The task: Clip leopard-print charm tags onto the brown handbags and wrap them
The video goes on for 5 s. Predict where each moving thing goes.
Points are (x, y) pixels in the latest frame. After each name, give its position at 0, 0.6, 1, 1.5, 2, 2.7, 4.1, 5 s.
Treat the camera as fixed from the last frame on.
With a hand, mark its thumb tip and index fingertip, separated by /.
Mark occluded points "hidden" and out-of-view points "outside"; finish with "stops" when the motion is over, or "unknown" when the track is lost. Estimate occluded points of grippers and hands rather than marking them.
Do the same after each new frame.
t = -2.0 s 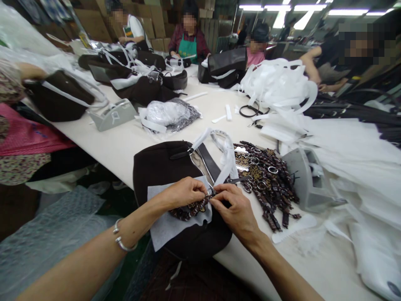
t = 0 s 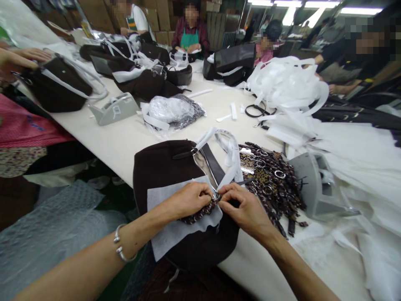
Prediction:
leopard-print charm tag: (199, 214) (199, 214) (199, 215) (199, 214) (202, 204) (199, 210) (200, 214) (202, 215)
left hand: (209, 199)/(212, 203) (208, 198)/(211, 201) (209, 201)/(213, 203) (211, 197)/(210, 205) (218, 181)/(216, 186) (226, 192)/(218, 197) (218, 197)/(215, 198) (212, 198)/(213, 202)
right hand: (222, 201)/(224, 208) (224, 204)/(226, 210) (223, 204)/(223, 210) (221, 202)/(219, 207) (237, 173)/(226, 165) (221, 186)/(221, 184) (225, 199)/(225, 199) (219, 199)/(215, 200)

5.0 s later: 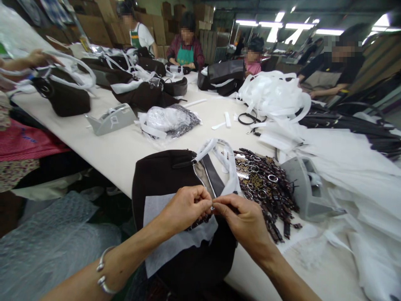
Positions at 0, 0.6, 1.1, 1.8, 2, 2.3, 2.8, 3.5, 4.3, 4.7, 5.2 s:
dark brown handbag: (185, 216) (185, 216) (188, 219) (186, 213) (186, 218) (188, 215) (188, 215) (188, 215) (190, 219) (191, 222) (195, 218)
leopard-print charm tag: (200, 221) (200, 220) (194, 221) (192, 223) (187, 225) (184, 231) (185, 227) (185, 230) (193, 219) (195, 223) (199, 220)
white wrapping sheet: (177, 234) (177, 234) (177, 234) (173, 234) (164, 242) (163, 239) (165, 236) (162, 241) (157, 196) (162, 213) (155, 214)
left hand: (210, 203)/(211, 207) (214, 202)/(211, 207) (194, 193)/(196, 189) (184, 201)/(184, 199) (177, 202)/(177, 202) (183, 207)/(181, 206) (184, 210)/(184, 209) (190, 214)/(194, 205) (128, 165)/(120, 152) (175, 192)/(198, 181) (170, 190)/(173, 189)
right hand: (216, 204)/(213, 205) (219, 203)/(216, 206) (244, 212)/(240, 211) (208, 238)/(212, 241) (206, 227)/(203, 231) (201, 225)/(198, 228) (203, 225)/(196, 227) (204, 226)/(207, 225) (207, 220)/(202, 221) (206, 226)/(202, 223) (210, 225)/(205, 215)

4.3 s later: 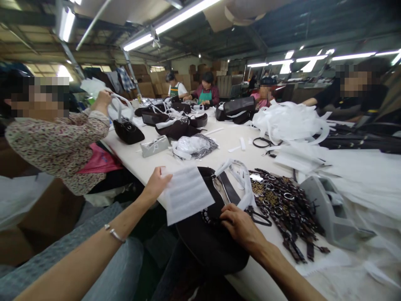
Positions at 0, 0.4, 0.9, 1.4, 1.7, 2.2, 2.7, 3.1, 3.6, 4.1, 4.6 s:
leopard-print charm tag: (212, 219) (214, 223) (217, 220) (223, 219) (226, 220) (235, 220) (235, 224) (216, 219) (227, 207) (224, 206) (225, 217)
white wrapping sheet: (187, 195) (192, 204) (186, 207) (205, 202) (194, 211) (203, 217) (200, 223) (194, 219) (218, 220) (223, 223) (225, 227)
left hand: (170, 174)/(165, 167) (199, 196)/(216, 189) (195, 195)/(197, 195) (219, 193)/(218, 193) (227, 189)/(228, 192) (227, 214)/(226, 213) (215, 211)/(219, 213) (211, 208)/(212, 209) (225, 213)/(222, 217) (227, 210)/(223, 210) (224, 222)/(227, 214)
right hand: (224, 221)/(219, 222) (223, 226)/(220, 223) (225, 226)/(222, 217) (231, 224)/(228, 211) (234, 224)/(233, 216) (240, 220)/(241, 220) (239, 220)/(234, 215) (226, 221)/(217, 209) (230, 211)/(230, 208) (224, 208)/(230, 204) (232, 213)/(227, 211)

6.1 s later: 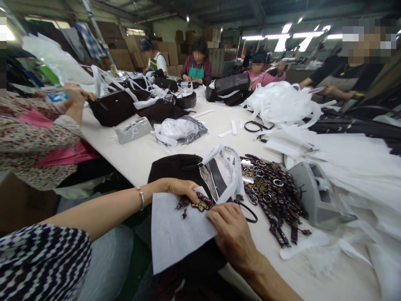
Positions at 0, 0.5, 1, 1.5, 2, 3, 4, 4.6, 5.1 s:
leopard-print charm tag: (195, 203) (193, 211) (194, 217) (193, 220) (200, 220) (201, 219) (181, 227) (195, 239) (195, 233)
white wrapping sheet: (180, 229) (180, 239) (179, 234) (180, 237) (183, 236) (185, 230) (184, 236) (185, 244) (174, 246)
left hand: (198, 206)/(204, 204) (192, 217)/(199, 209) (195, 217)/(200, 211) (198, 211)/(195, 212) (204, 217)/(201, 211) (198, 222)/(201, 213) (208, 222)/(198, 226) (204, 229)/(203, 230) (209, 222)/(203, 223)
right hand: (214, 219)/(206, 219) (217, 223)/(212, 226) (213, 225)/(206, 229) (207, 223)/(205, 226) (213, 223)/(215, 224) (216, 229)/(206, 225) (209, 222)/(209, 217) (228, 234)/(215, 228) (212, 238)/(204, 237)

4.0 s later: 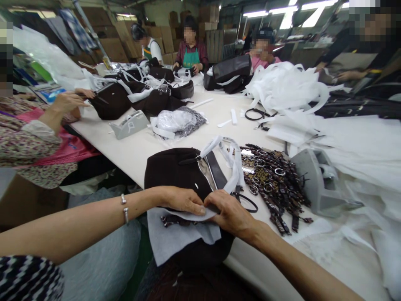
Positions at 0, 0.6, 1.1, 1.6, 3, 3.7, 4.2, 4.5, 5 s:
leopard-print charm tag: (179, 221) (193, 232) (191, 227) hidden hidden hidden hidden hidden hidden
white wrapping sheet: (182, 229) (182, 236) (170, 240) (170, 239) (177, 232) (178, 232) (180, 230) (181, 230) (177, 230)
piece of clear tape: hidden hidden hidden hidden hidden hidden hidden (214, 227) (204, 208)
left hand: (206, 215)/(196, 219) (201, 221)/(202, 222) (205, 215)/(200, 216) (202, 218)/(209, 209) (204, 216)/(197, 211) (205, 216)/(196, 212) stops
right hand: (207, 214)/(207, 210) (226, 226)/(212, 220) (208, 231)/(200, 230) (202, 217)/(201, 200) (387, 202)/(376, 197) (361, 191)/(356, 196) unknown

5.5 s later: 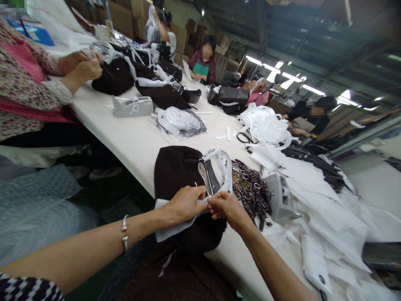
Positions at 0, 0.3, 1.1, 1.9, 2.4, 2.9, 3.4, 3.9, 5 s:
white wrapping sheet: (181, 220) (180, 220) (182, 218) (192, 205) (179, 215) (176, 218) (176, 217) (186, 208) hidden
left hand: (205, 203)/(203, 202) (206, 205)/(211, 201) (207, 204)/(210, 204) (207, 199)/(211, 198) (208, 204)/(208, 193) (186, 203)/(187, 204) (185, 210)/(186, 209) (179, 206)/(177, 202) unknown
right hand: (207, 199)/(213, 201) (206, 199)/(214, 200) (208, 204)/(212, 207) (220, 202)/(225, 191) (204, 207)/(203, 186) (199, 212)/(194, 205) (191, 207)/(195, 205) (193, 207)/(196, 198) (307, 205)/(303, 210)

